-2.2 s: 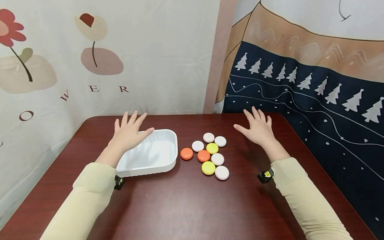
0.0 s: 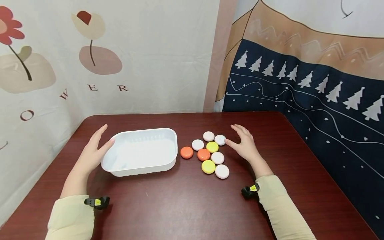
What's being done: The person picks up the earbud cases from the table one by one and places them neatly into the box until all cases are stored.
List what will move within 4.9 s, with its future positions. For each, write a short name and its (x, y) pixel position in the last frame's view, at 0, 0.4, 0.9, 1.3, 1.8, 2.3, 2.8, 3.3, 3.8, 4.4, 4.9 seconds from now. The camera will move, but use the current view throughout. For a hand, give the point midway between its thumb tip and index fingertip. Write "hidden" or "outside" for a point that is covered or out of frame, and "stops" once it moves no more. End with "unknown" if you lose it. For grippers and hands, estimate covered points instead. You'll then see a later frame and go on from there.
left hand: (103, 132) (99, 136) (99, 140) (101, 142) (105, 143) (105, 144) stops
right hand: (223, 132) (222, 133) (220, 134) (219, 134) (217, 135) stops

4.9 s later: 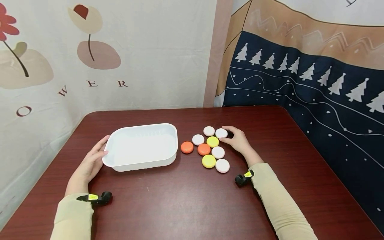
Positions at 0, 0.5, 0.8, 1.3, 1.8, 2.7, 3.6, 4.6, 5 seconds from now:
white round earbud case: (221, 133) (220, 133) (219, 131) (213, 131) (204, 132) (187, 135) (170, 142) (167, 145) (161, 150)
right hand: (216, 132) (215, 132) (214, 131) (208, 130) (199, 132) (181, 135) (163, 143) stops

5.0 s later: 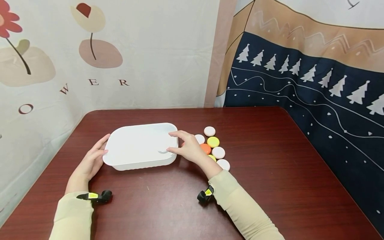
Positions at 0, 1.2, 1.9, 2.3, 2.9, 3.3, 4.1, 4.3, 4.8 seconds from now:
right hand: (163, 142) (174, 135) (187, 125) (195, 121) (202, 123) (204, 125) (203, 128) stops

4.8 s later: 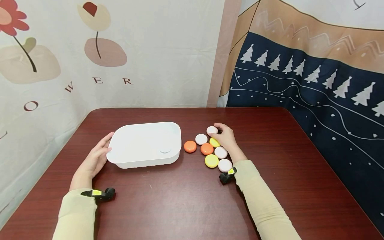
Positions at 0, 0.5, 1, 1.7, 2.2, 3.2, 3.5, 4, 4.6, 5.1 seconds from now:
white round earbud case: (212, 131) (212, 131) (212, 131) (211, 129) (208, 128) (193, 128) (188, 131) (180, 137) (171, 144) (170, 145)
right hand: (207, 129) (207, 129) (207, 129) (206, 128) (203, 126) (187, 127) (182, 130) (173, 137) (165, 145) (165, 145)

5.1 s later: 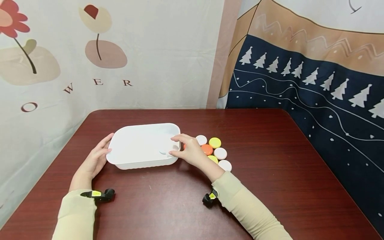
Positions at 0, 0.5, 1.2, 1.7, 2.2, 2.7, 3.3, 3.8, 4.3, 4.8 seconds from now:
right hand: (165, 146) (168, 142) (177, 136) (181, 136) (181, 140) (180, 145) stops

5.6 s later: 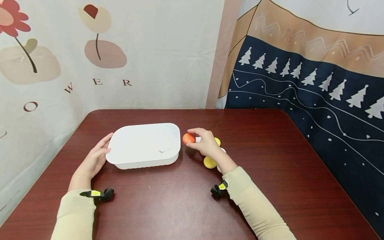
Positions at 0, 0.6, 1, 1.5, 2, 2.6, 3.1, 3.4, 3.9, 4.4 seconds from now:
orange round earbud case: (189, 139) (185, 138) (181, 138) (174, 140) (172, 142) (172, 147) stops
right hand: (182, 138) (177, 137) (174, 138) (167, 140) (164, 142) (165, 141) (168, 139) (172, 136) (180, 131) (186, 129)

